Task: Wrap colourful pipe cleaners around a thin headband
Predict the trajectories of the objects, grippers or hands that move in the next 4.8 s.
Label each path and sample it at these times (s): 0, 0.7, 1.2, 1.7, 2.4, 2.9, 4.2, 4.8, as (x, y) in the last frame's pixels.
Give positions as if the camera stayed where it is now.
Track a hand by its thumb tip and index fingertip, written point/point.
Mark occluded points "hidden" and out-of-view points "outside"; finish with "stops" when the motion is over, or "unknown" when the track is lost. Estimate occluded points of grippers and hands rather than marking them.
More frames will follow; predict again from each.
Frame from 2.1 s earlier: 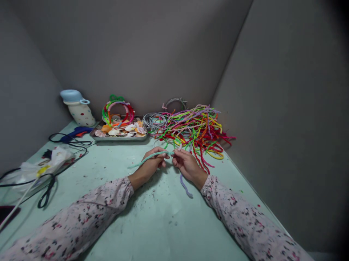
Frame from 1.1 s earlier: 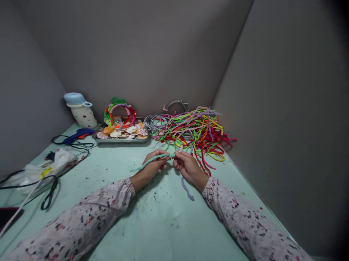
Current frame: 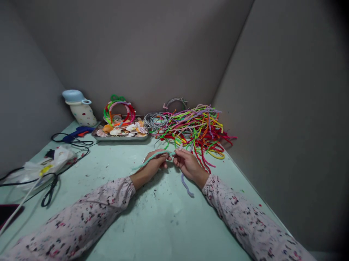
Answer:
mint green pipe cleaner: (154, 155) (156, 157) (157, 158) (155, 158) (158, 163) (158, 162) (164, 167) (167, 171)

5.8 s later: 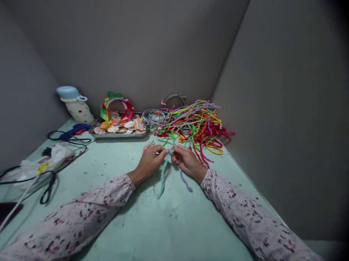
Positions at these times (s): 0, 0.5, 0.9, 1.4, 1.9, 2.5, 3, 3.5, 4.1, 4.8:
mint green pipe cleaner: (164, 168) (165, 169) (166, 169) (164, 169) (159, 173) (170, 152) (170, 151) (170, 151) (169, 151) (170, 147)

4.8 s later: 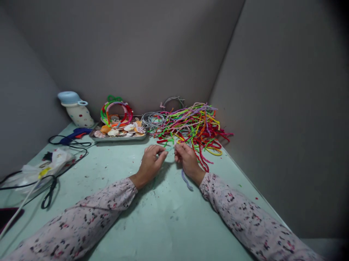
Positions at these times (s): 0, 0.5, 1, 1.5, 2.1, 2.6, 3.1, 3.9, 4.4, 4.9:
right hand: (177, 145)/(176, 149) (171, 150)/(171, 150) stops

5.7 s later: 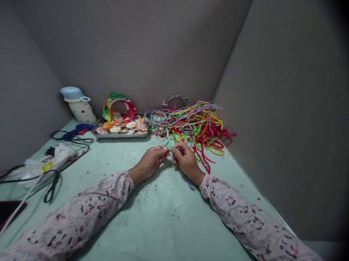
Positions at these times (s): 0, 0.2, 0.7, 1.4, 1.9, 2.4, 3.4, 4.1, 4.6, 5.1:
mint green pipe cleaner: (169, 143) (169, 142) (168, 141) (160, 137) (156, 140) (159, 137) (155, 141) (155, 142) (154, 143) (152, 148)

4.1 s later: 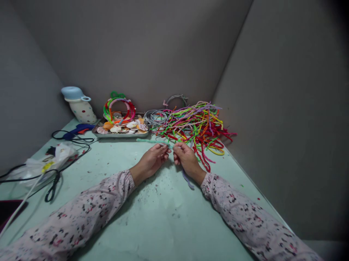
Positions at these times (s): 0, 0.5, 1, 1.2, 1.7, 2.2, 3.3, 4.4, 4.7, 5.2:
mint green pipe cleaner: (155, 142) (155, 142) (152, 148) (154, 149) (153, 146) (152, 152) (163, 162) stops
left hand: (168, 148)/(167, 148) (168, 147)/(168, 148) (167, 148)/(168, 150) (167, 149)/(168, 151) (166, 147)/(169, 149) (167, 147)/(167, 148) (170, 148)/(171, 154) stops

